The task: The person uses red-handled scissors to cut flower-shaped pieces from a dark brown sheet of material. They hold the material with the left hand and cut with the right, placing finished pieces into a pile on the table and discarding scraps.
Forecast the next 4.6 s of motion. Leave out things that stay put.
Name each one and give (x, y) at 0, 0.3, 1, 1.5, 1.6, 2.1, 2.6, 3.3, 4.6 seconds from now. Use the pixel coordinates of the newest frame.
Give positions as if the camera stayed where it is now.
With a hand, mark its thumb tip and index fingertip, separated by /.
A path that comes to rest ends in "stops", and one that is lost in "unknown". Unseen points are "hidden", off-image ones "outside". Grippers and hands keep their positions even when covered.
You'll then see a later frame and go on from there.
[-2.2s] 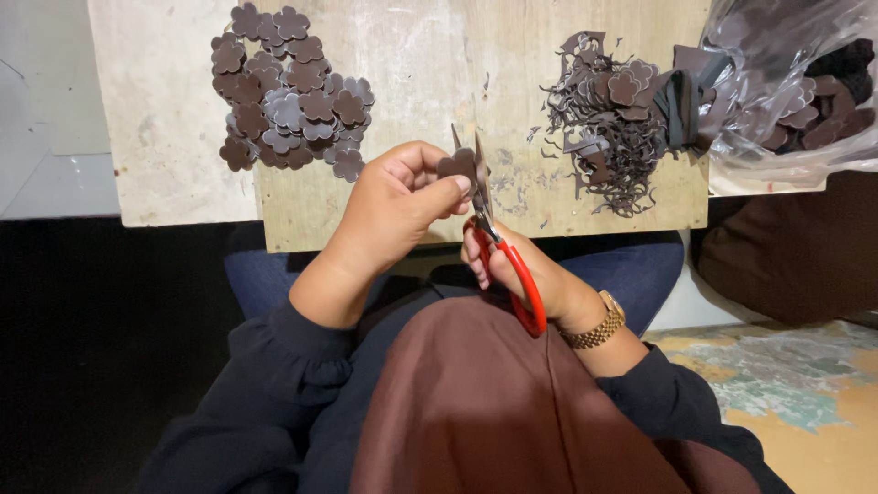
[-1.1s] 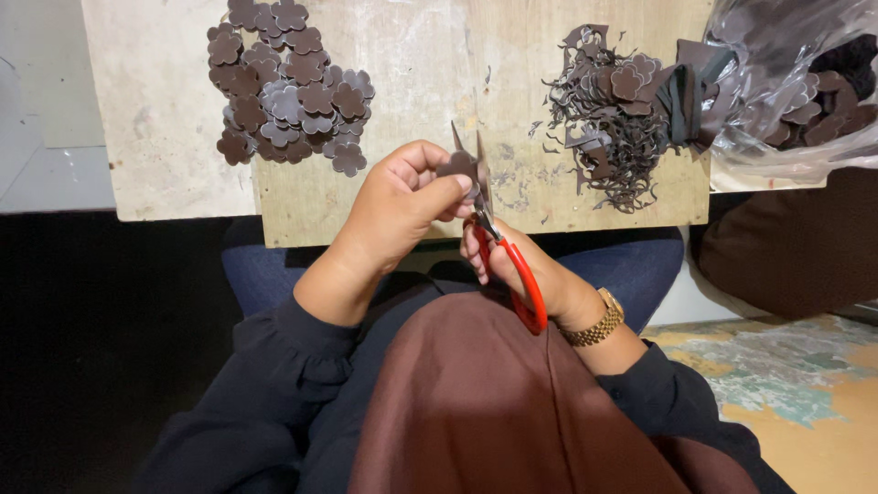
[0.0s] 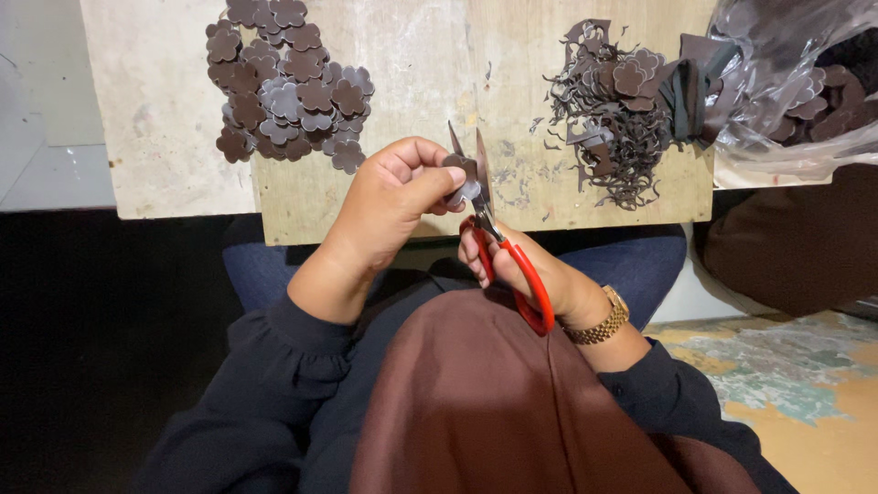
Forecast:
red-handled scissors: (491, 229) (494, 226) (494, 222) (493, 219) (492, 218) (492, 216) (483, 218) (481, 221) (479, 212)
brown flower-shaped cutout: (461, 178) (462, 177) (466, 171) (465, 169) (461, 166) (449, 163) (434, 161) (437, 155) (443, 146)
left hand: (455, 170)/(457, 169) (462, 172)/(460, 169) (462, 166)/(460, 170) (456, 165)/(454, 167) (450, 162)/(451, 161) (442, 155)/(439, 157) (434, 154)/(430, 152) (441, 165)/(440, 144) (453, 150)/(437, 142)
right hand: (501, 256)/(465, 253) (501, 242)/(479, 256) (497, 237)/(479, 250) (495, 234)/(482, 249) (495, 234)/(482, 249) (493, 233)/(488, 250) (481, 229)/(474, 247) (481, 240)/(469, 249) (481, 225)/(465, 245)

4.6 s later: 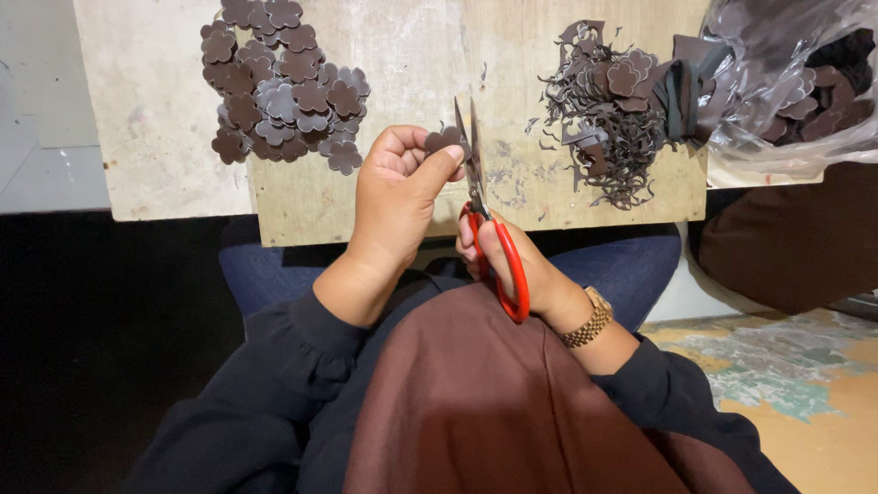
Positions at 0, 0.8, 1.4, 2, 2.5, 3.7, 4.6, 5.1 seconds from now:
red-handled scissors: (481, 213) (483, 212) (483, 225) (484, 224) (485, 226) stops
brown flower-shaped cutout: (444, 147) (437, 145) (443, 156) (444, 156) (443, 157) (445, 160) (454, 174) (455, 176)
left hand: (454, 152)/(438, 143) (446, 149)/(434, 138) (451, 163)/(432, 136) (452, 163)/(433, 138) (448, 164)/(426, 140) (445, 167)/(422, 144) (451, 175)/(448, 168) (450, 178)/(447, 171)
right hand: (484, 225)/(467, 246) (485, 225)/(474, 246) (485, 241)/(467, 253) (490, 240)/(475, 256) (492, 239)/(481, 259) (490, 241)/(477, 259) (495, 252)/(464, 258) (497, 255)/(461, 258)

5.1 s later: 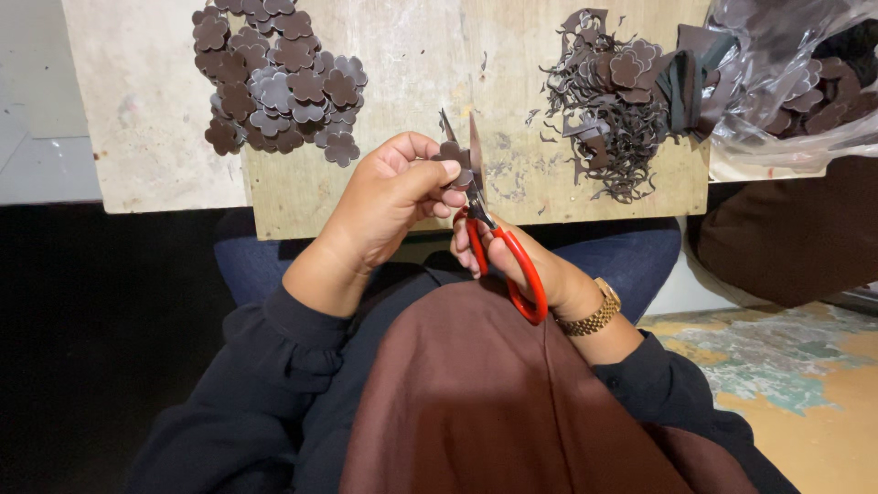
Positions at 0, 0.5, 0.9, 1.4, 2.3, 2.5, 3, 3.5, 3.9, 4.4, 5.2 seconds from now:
red-handled scissors: (484, 220) (483, 219) (484, 218) (489, 215) (491, 208) (491, 208) (491, 206) (493, 206) (494, 209) (485, 215) (515, 196)
left hand: (448, 165)/(445, 158) (448, 162)/(445, 157) (451, 161)/(450, 158) (458, 164)/(457, 163) (465, 161)/(455, 166) (466, 164)/(456, 168) (465, 162)/(455, 165) (454, 156)/(451, 156) (448, 157)/(451, 162) stops
right hand: (496, 244)/(460, 248) (490, 239)/(457, 244) (498, 240)/(465, 247) (504, 238)/(464, 245) (492, 224)/(480, 240) (498, 229)/(475, 241) (494, 223)/(479, 240) (499, 223)/(484, 243) (500, 230)/(481, 243) (489, 231)/(475, 251) (512, 208)/(497, 228)

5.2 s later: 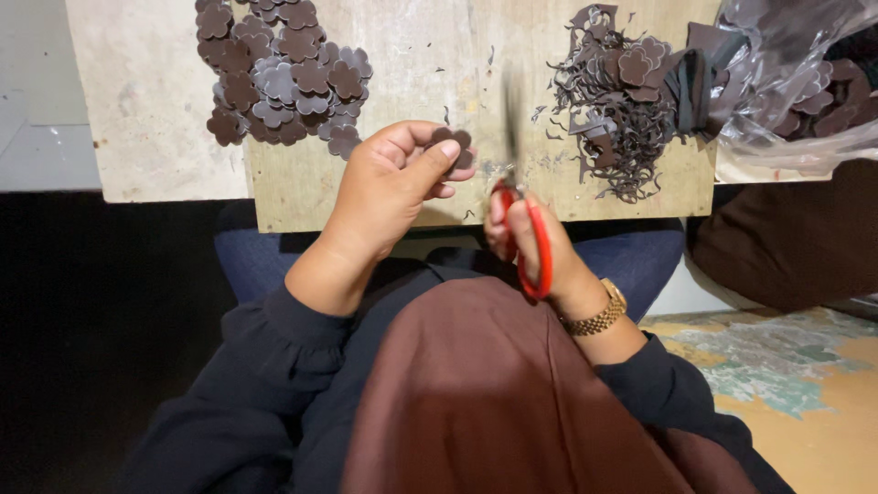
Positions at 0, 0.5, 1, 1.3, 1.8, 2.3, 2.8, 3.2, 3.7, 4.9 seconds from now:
red-handled scissors: (517, 192) (641, 136) (661, 128) (663, 132) (660, 138) (680, 144) (751, 153) (767, 154) (764, 153) (758, 153)
brown flower-shaped cutout: (451, 148) (450, 148) (263, 57) hidden hidden hidden hidden hidden hidden hidden
left hand: (449, 147)/(458, 140) (453, 144)/(456, 142) (304, 63)/(256, 28) (463, 207)/(417, 114) (538, 154)/(489, 61) (540, 191)/(514, 65) (564, 159)/(522, 40) (637, 155)/(657, 89) (639, 107)/(657, 80) (681, 69)/(694, 20)
right hand: (514, 204)/(499, 224) (594, 150)/(597, 158) (613, 123)/(618, 130) (612, 124)/(622, 128) (613, 122)/(626, 127) (645, 118)/(640, 126) (737, 119)/(720, 132) (744, 111)/(743, 124) (734, 114)/(744, 122) (728, 112)/(746, 123)

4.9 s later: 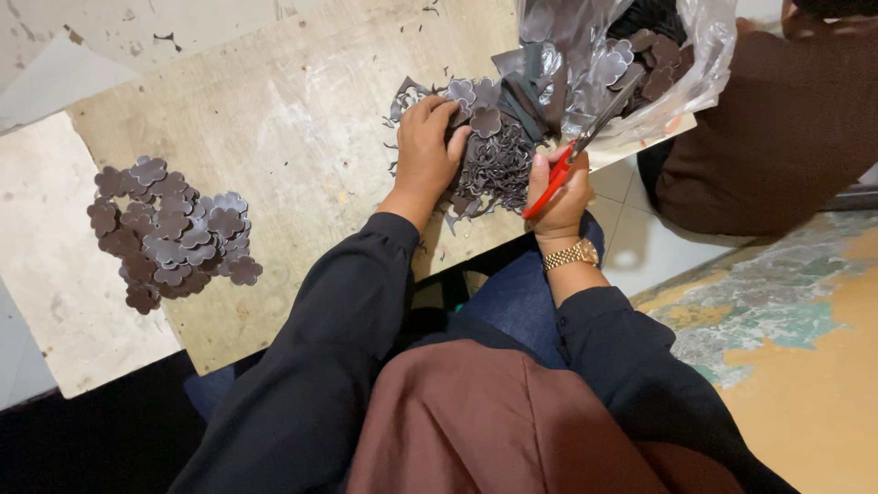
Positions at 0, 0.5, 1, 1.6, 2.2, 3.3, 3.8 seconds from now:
red-handled scissors: (575, 150) (580, 147) (588, 140) (586, 141) (580, 142) (579, 137) (577, 131)
dark brown sheet with traced flowers: (525, 89) (525, 89) (540, 83) (501, 53) (463, 138) (490, 117) (450, 134)
left hand: (484, 108)/(469, 72) (513, 90)/(494, 59) (528, 104)/(533, 52) (516, 26)/(507, 12) (435, 165)/(369, 115) (492, 151)/(476, 135) (438, 170)/(421, 150)

